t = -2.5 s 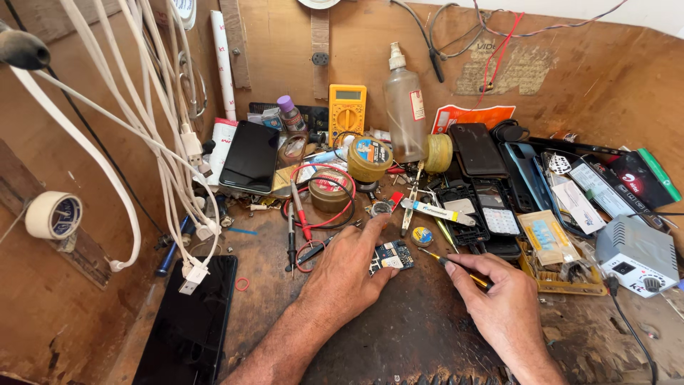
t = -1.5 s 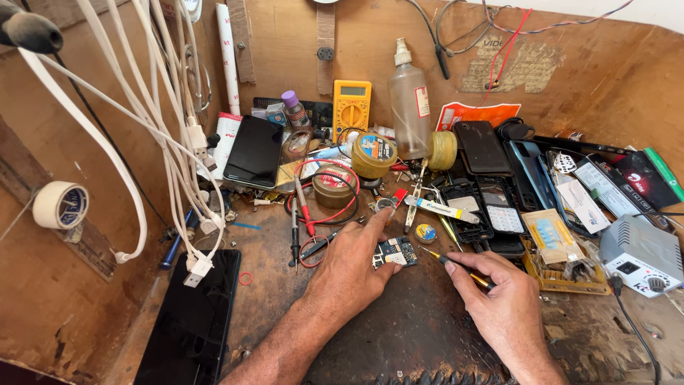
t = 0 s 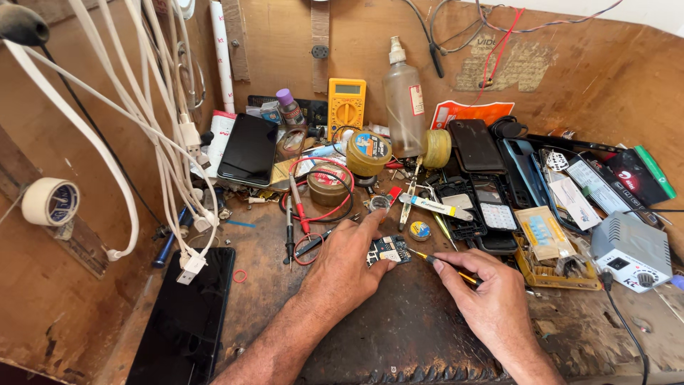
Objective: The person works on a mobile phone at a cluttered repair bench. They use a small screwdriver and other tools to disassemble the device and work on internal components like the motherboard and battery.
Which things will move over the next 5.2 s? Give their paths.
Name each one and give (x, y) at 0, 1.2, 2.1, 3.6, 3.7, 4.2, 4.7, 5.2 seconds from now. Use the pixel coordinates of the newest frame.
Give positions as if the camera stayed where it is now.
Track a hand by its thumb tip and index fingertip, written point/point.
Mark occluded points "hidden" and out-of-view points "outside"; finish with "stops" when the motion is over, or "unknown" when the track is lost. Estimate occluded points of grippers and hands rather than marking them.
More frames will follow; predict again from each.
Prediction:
yellow and black screwdriver: (451, 268) (457, 270) (461, 270) (467, 249) (462, 234) (409, 195) (415, 214) (415, 214)
black multimeter probe: (312, 243) (312, 243) (312, 243) (312, 243) (312, 243) (312, 243) (312, 243) (286, 226)
left hand: (391, 266)/(379, 209) (401, 265)/(411, 214) (380, 270)/(412, 211) (387, 264)/(378, 209) (384, 267)/(374, 212) (393, 265)/(387, 222) (392, 263)/(387, 226) (347, 243)/(348, 226)
right hand: (439, 266)/(440, 256) (445, 267)/(444, 257) (450, 267)/(449, 258) (458, 251)/(462, 236) (454, 238)/(459, 222) (410, 203)/(413, 194) (446, 215)/(453, 200) (456, 245)/(463, 230)

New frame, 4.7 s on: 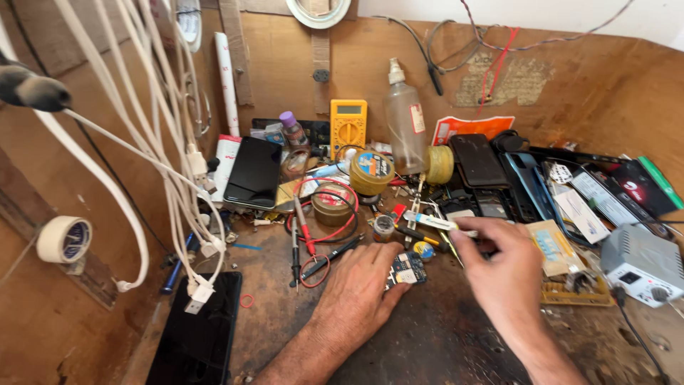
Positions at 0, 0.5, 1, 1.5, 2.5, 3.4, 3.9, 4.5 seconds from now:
yellow and black screwdriver: (417, 235) (417, 235) (417, 235) (417, 235) (417, 235) (417, 235) (439, 235) (436, 234)
blue phone motherboard: (398, 272) (406, 285) stops
black multimeter probe: (329, 258) (299, 248) (283, 243) (290, 243) stops
small clear round jar: (383, 227) (383, 227) (383, 227) (383, 227) (408, 219) stops
left hand: (404, 287)/(398, 249) (358, 266)/(358, 250) (335, 252)/(340, 222) (339, 238)/(347, 209) (369, 232)/(385, 211) (372, 241)/(370, 235) (370, 237)/(377, 228) (428, 270)/(427, 246)
right hand: (457, 237)/(463, 222) (468, 267)/(474, 252) (459, 268)/(462, 253) (432, 263)/(434, 243) (411, 234)/(410, 192) (437, 265)/(434, 247) (444, 250)/(444, 236) (447, 279)/(448, 272)

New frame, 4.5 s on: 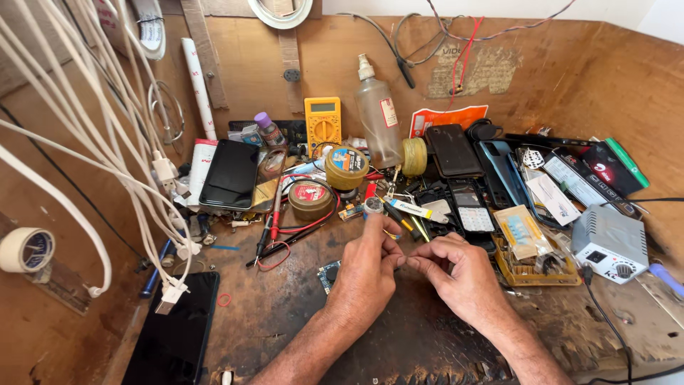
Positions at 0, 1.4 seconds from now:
left hand: (394, 256)/(392, 233) (407, 265)/(404, 240)
right hand: (416, 264)/(417, 257) (556, 274)/(563, 259)

